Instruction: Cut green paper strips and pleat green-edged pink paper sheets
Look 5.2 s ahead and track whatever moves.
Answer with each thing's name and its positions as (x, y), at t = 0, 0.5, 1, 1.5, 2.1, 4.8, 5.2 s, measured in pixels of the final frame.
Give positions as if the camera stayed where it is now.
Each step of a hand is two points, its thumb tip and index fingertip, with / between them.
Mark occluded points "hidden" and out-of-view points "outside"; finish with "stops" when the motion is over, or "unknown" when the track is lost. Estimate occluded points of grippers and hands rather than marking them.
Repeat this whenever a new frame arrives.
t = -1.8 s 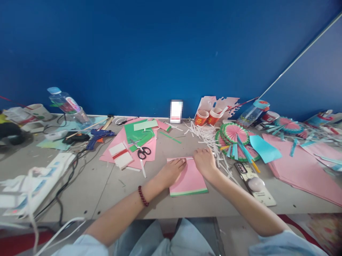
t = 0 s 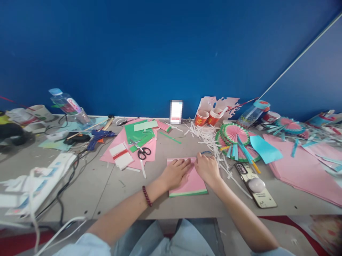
green-edged pink paper sheet: (188, 180) (188, 180) (188, 180) (187, 180) (189, 183) (181, 179) (184, 176)
black-handled scissors: (141, 151) (141, 151) (141, 151) (141, 151) (141, 151) (136, 149) (169, 140)
thin white tape roll: (207, 154) (207, 154) (207, 154) (207, 154) (204, 156) (189, 152) (187, 149)
left hand: (188, 175)/(192, 164) (189, 176)/(194, 164) (190, 173)/(194, 165) (191, 173)/(195, 164) (190, 168)/(193, 161) (184, 154)/(183, 156) (181, 150)/(181, 150)
right hand: (198, 161)/(199, 160) (199, 160)/(199, 161) (198, 160)/(199, 161) (199, 161)/(199, 161) (198, 159)/(198, 161) (139, 155)/(145, 156) (169, 148)/(166, 146)

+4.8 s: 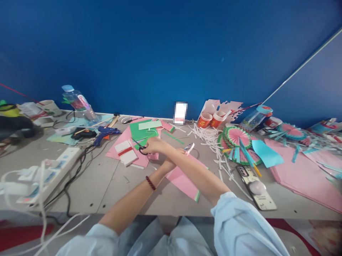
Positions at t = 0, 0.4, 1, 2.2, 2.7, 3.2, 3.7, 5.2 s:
green-edged pink paper sheet: (183, 178) (186, 175) (183, 168) (182, 167) stops
black-handled scissors: (141, 146) (175, 139) (202, 152) (199, 157) (198, 158) stops
thin white tape roll: (192, 151) (190, 149) (187, 144) (189, 148) stops
left hand: (186, 154)/(186, 156) (185, 150)/(184, 150) (181, 148)/(181, 149) (181, 149)/(182, 150) (182, 149)/(182, 151) (183, 149)/(183, 152) (182, 149)/(183, 150) (181, 148)/(181, 149)
right hand: (143, 153)/(149, 154) (175, 146)/(172, 145) (201, 156)/(202, 156) (200, 162)/(203, 162) (199, 161)/(201, 163) (197, 163)/(200, 163) (197, 163)/(200, 163) (197, 162)/(197, 162)

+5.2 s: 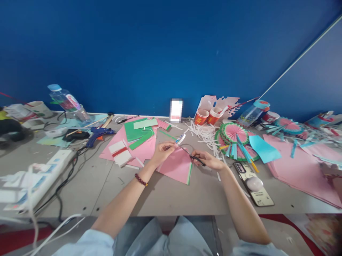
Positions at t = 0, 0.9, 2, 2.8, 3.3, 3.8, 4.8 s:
black-handled scissors: (192, 156) (199, 148) (197, 149) (201, 152) stops
thin white tape roll: (185, 146) (183, 141) (175, 136) (177, 138) (176, 138) (176, 138) (178, 142)
right hand: (193, 161)/(193, 160) (201, 152)/(200, 154) (198, 152)/(202, 154) (217, 178)/(214, 173) unknown

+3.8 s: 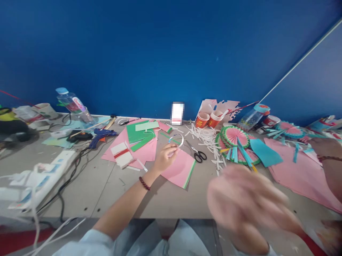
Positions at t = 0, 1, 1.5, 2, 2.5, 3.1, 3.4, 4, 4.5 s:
thin white tape roll: (177, 140) (180, 144) (180, 146) (177, 147) (176, 147) (176, 147) (175, 148) (175, 150) (164, 142)
left hand: (178, 151)/(180, 151) (174, 151)/(178, 144) (174, 146)/(175, 144) (172, 144)/(173, 144) (171, 143)/(172, 143) (172, 144)/(173, 144) (175, 146)/(176, 147) (179, 149)/(178, 144) (171, 140)/(170, 143)

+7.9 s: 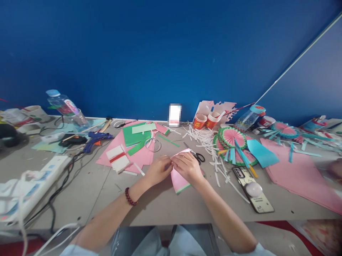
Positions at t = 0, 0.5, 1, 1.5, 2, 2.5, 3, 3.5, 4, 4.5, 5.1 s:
green-edged pink paper sheet: (181, 174) (181, 177) (181, 176) (181, 177) (181, 177) (181, 177) (185, 169) (174, 171) (174, 172) (179, 172) (181, 176)
white tape backing strip: hidden hidden hidden hidden hidden hidden (192, 148) (224, 139) hidden hidden hidden
left hand: (172, 164)/(172, 170) (173, 164)/(173, 171) (173, 163)/(172, 170) (173, 164)/(174, 170) (173, 164)/(172, 170) (174, 164)/(173, 171) (171, 159)/(169, 166) (163, 159)/(159, 163) (162, 159)/(160, 156) (178, 175)/(178, 164) (178, 180)/(185, 167)
right hand: (175, 161)/(170, 161) (176, 160)/(172, 162) (177, 159)/(173, 160) (177, 160)/(172, 161) (176, 160)/(171, 160) (177, 159)/(173, 162) (202, 143)/(200, 145) (230, 139)/(229, 142) (195, 147)/(194, 147) (196, 154)/(189, 148) (185, 151)/(178, 149)

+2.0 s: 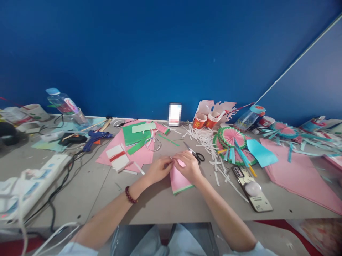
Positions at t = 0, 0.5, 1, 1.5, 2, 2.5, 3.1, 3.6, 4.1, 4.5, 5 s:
green-edged pink paper sheet: (181, 176) (181, 176) (184, 168) (174, 170) (173, 171) (179, 171) (181, 175) stops
white tape backing strip: hidden hidden (192, 147) (224, 139) hidden hidden hidden hidden hidden hidden hidden
left hand: (172, 163)/(172, 169) (173, 163)/(173, 170) (170, 158)/(169, 165) (162, 158)/(159, 162) (162, 159)/(160, 155) (177, 174)/(178, 163) (178, 179)/(184, 166) unknown
right hand: (176, 159)/(171, 160) (176, 159)/(173, 161) (202, 143)/(200, 144) (230, 139)/(229, 142) (195, 146)/(194, 146) (196, 153)/(189, 148) (185, 150)/(178, 148) (179, 145)/(176, 146) (181, 141)/(180, 140) (184, 140)/(181, 138) (184, 147)/(179, 148)

